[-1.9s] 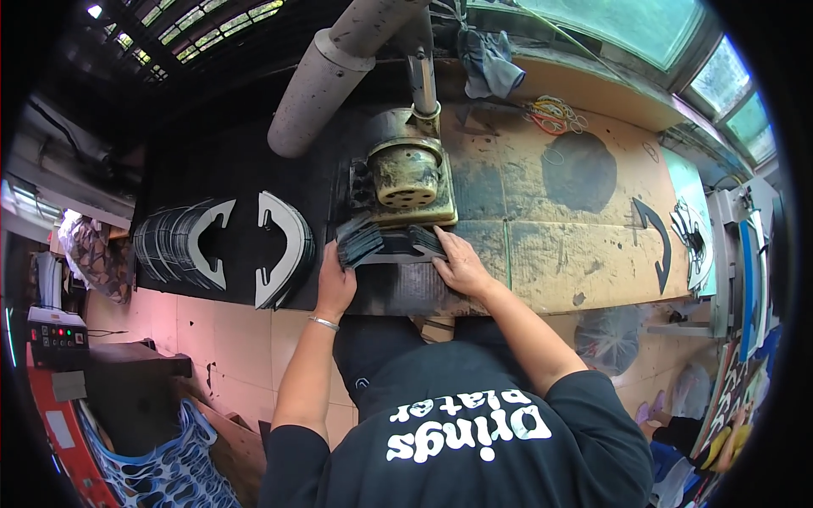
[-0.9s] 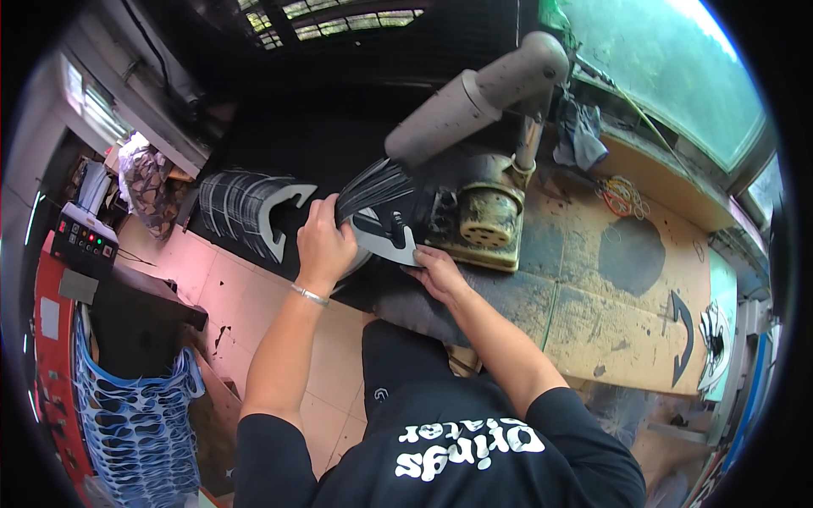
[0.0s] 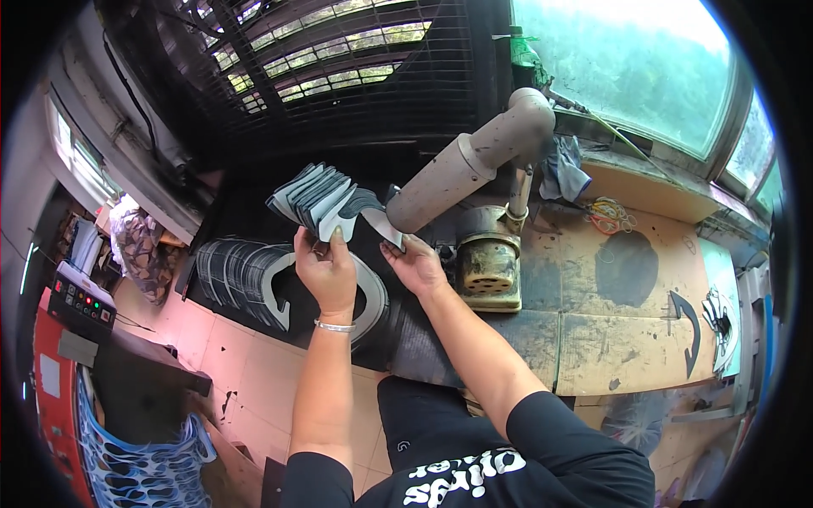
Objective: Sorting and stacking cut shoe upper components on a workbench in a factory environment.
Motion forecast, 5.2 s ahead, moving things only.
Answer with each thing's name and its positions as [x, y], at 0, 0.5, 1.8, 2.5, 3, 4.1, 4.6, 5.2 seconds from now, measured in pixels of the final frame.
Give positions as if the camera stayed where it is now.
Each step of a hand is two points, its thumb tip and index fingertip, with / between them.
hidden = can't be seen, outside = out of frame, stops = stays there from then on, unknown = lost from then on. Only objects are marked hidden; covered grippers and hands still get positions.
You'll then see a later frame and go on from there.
stack of curved grey shoe upper pieces: [346, 207] [350, 223] [370, 252] [367, 251] [365, 254] [355, 223] [360, 232] [368, 244]
left hand: [337, 229]/[322, 222] [342, 249]/[329, 241] [362, 282]/[353, 270] [356, 278]/[340, 267] [358, 284]/[349, 272] [327, 234]/[319, 218] [329, 244]/[320, 227] [332, 259]/[318, 238]
right hand: [405, 237]/[394, 228] [408, 245]/[396, 238] [410, 255]/[396, 244] [404, 268]/[397, 263] [413, 250]/[401, 242] [425, 220]/[415, 219] [426, 229]/[415, 224] [432, 245]/[424, 239]

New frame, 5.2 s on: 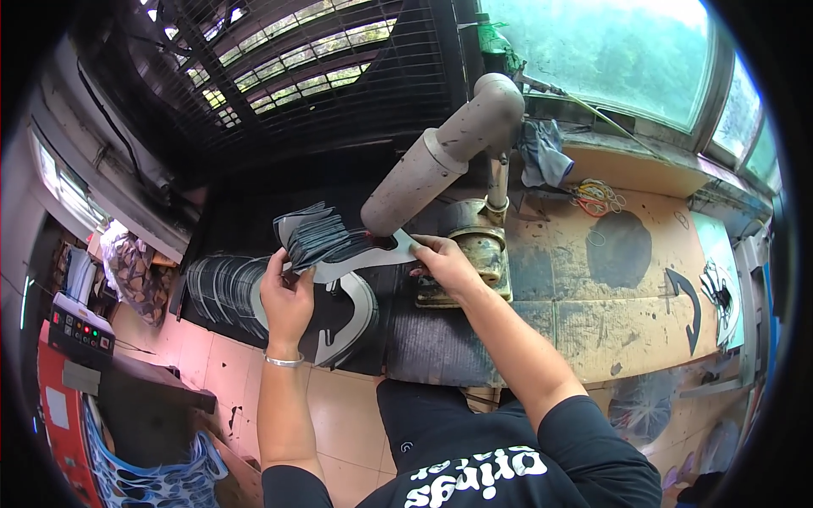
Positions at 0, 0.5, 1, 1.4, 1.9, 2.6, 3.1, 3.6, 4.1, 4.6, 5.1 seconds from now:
stack of curved grey shoe upper pieces: [347, 250] [348, 231] [349, 235] [353, 245] [354, 232] [356, 237] [357, 234] [359, 231] [366, 243] [370, 239] [375, 247]
left hand: [311, 269]/[296, 248] [321, 242]/[307, 225] [325, 252]/[311, 234] [329, 261]/[315, 246] [330, 242]/[318, 227] [335, 251]/[323, 235] [339, 247]/[326, 232] [346, 240]/[337, 228] [350, 253]/[340, 244] [352, 237]/[347, 231] [355, 248]/[351, 241]
right hand: [412, 245]/[404, 239] [415, 226]/[407, 222] [422, 229]/[414, 222] [428, 237]/[419, 231] [429, 221]/[421, 217] [434, 228]/[431, 218] [437, 220]/[435, 211] [444, 212]/[442, 204] [453, 223]/[450, 212] [454, 202]/[456, 186] [461, 210]/[465, 193]

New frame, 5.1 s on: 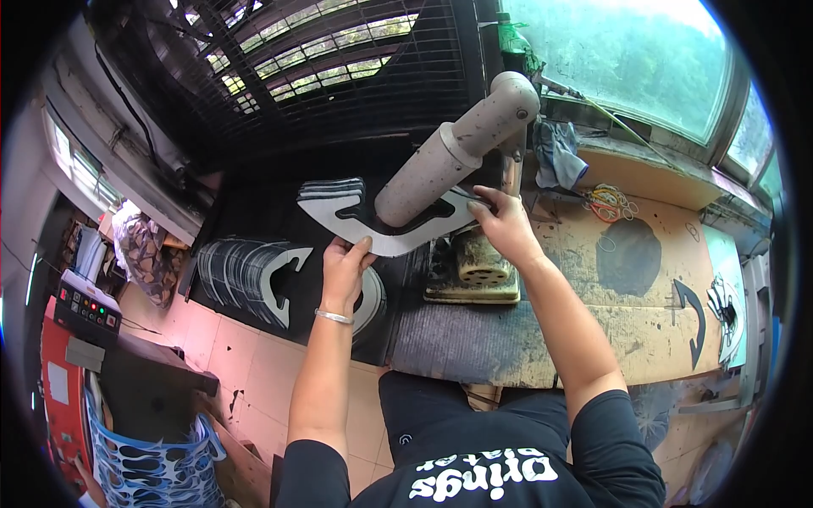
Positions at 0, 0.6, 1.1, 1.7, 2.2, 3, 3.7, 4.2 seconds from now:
stack of curved grey shoe upper pieces: [387, 237] [399, 235] [405, 267] [404, 276] [414, 239] [419, 238] [425, 241] [421, 269]
left hand: [367, 238]/[364, 231] [375, 232]/[377, 229] [378, 280]/[382, 265] [377, 285]/[378, 272] [381, 240]/[385, 233] [384, 242]/[385, 233] [389, 246]/[387, 231] [390, 270]/[384, 246]
right hand: [474, 206]/[479, 190] [473, 195]/[483, 176] [479, 238]/[467, 222] [445, 272]/[444, 255] [451, 222]/[452, 214] [454, 225]/[459, 213] [460, 229]/[463, 220] [445, 289]/[448, 273]

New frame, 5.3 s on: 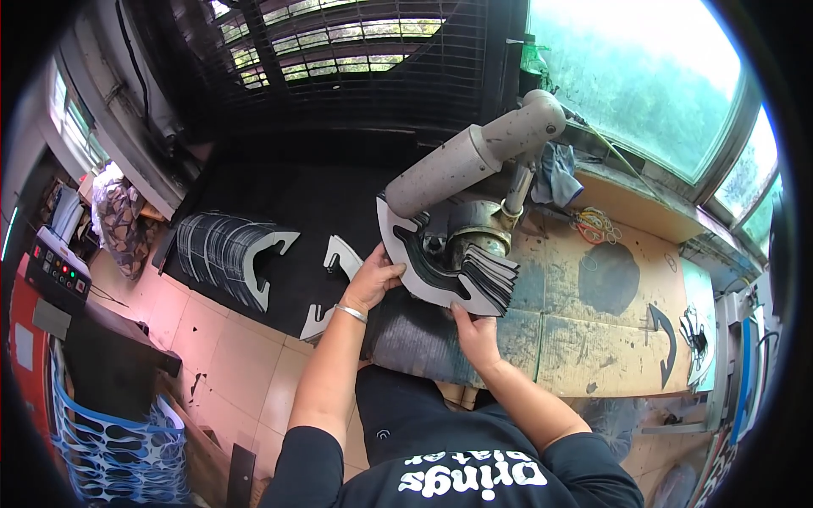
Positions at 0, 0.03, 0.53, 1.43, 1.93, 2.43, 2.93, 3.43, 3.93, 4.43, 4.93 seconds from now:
stack of curved grey shoe upper pieces: [432, 276] [432, 275] [440, 286] [421, 257] [436, 272] [415, 259] [428, 270] [404, 262] [420, 269] [413, 273] [405, 259]
left hand: [405, 265]/[403, 239] [406, 267]/[404, 241] [413, 278]/[413, 250] [398, 249]/[392, 225] [417, 264]/[410, 241] [397, 254]/[386, 232] [409, 263]/[398, 240] [383, 257]/[373, 233] [404, 256]/[396, 234] [405, 255]/[393, 244] [389, 239]/[374, 228]
right hand: [454, 307]/[458, 291] [455, 308]/[458, 292] [461, 321]/[465, 306] [444, 293]/[444, 283] [459, 313]/[460, 302] [437, 303]/[437, 291] [447, 316]/[447, 307] [432, 305]/[431, 293] [446, 311]/[445, 298] [442, 320]/[442, 303] [432, 296]/[429, 290]

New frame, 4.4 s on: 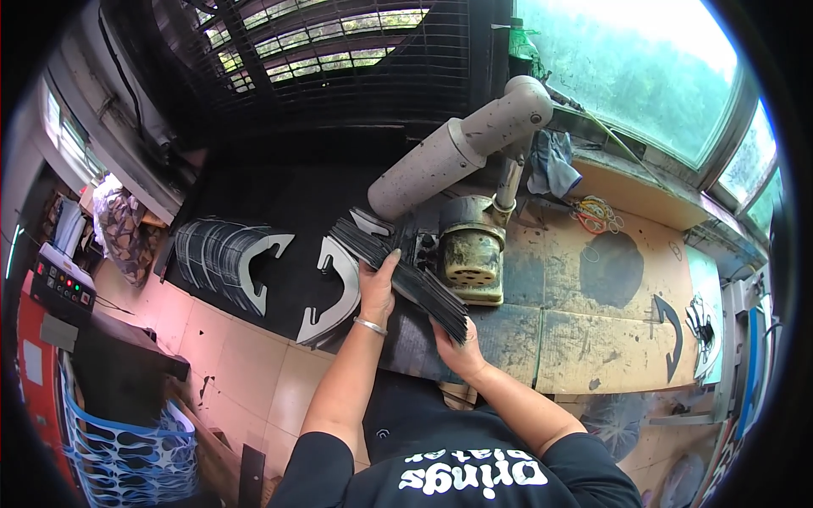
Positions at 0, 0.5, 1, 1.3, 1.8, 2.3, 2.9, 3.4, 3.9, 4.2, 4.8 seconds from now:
stack of curved grey shoe upper pieces: [404, 273] [396, 259] [414, 271] [419, 279] [420, 280] [404, 264] [409, 267] [418, 271] [414, 257] [427, 271] [440, 314]
left hand: [396, 254]/[384, 243] [379, 239]/[364, 228] [398, 245]/[379, 231] [405, 252]/[388, 238] [406, 256]/[390, 242] [388, 244]/[372, 227] [365, 250]/[373, 240] [372, 250]/[382, 242] [368, 230]/[379, 221] [383, 242]/[393, 230] [394, 312]/[392, 278]
right hand: [435, 320]/[434, 303] [424, 296]/[422, 290] [437, 310]/[434, 303] [442, 319]/[440, 313] [443, 323]/[440, 316] [430, 303]/[427, 292] [438, 307]/[435, 299] [443, 315]/[442, 305] [438, 296]/[439, 287] [452, 312]/[451, 303] [480, 338]/[477, 326]

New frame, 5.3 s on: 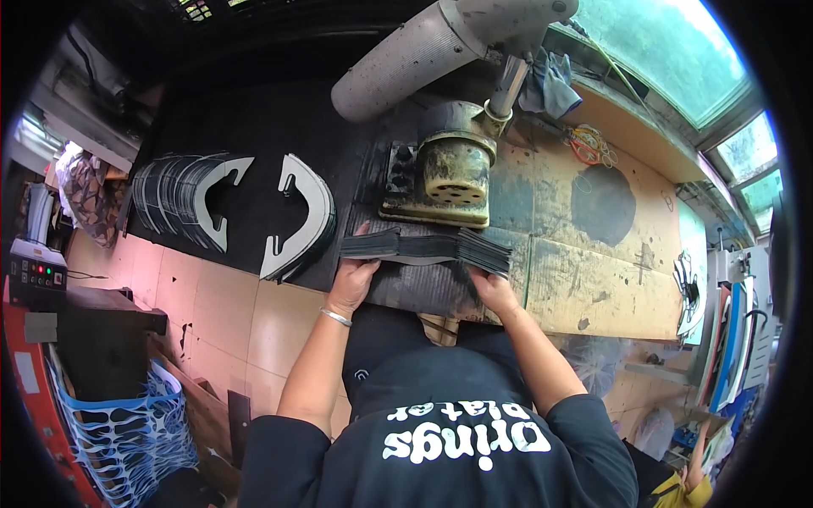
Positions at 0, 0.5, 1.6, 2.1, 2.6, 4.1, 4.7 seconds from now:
stack of curved grey shoe upper pieces: [426, 248] [422, 240] [335, 222] [359, 149] [367, 134] [364, 144] [353, 142]
left hand: [379, 263]/[372, 225] [361, 251]/[353, 221] [287, 261]/[292, 240] [308, 173]/[312, 164] [323, 145]/[333, 137] [311, 154]/[320, 136] [300, 150]/[311, 131]
right hand: [468, 267]/[466, 255] [465, 253]/[463, 241] [371, 189]/[356, 190] [386, 146]/[383, 138] [405, 192]/[390, 190] unknown

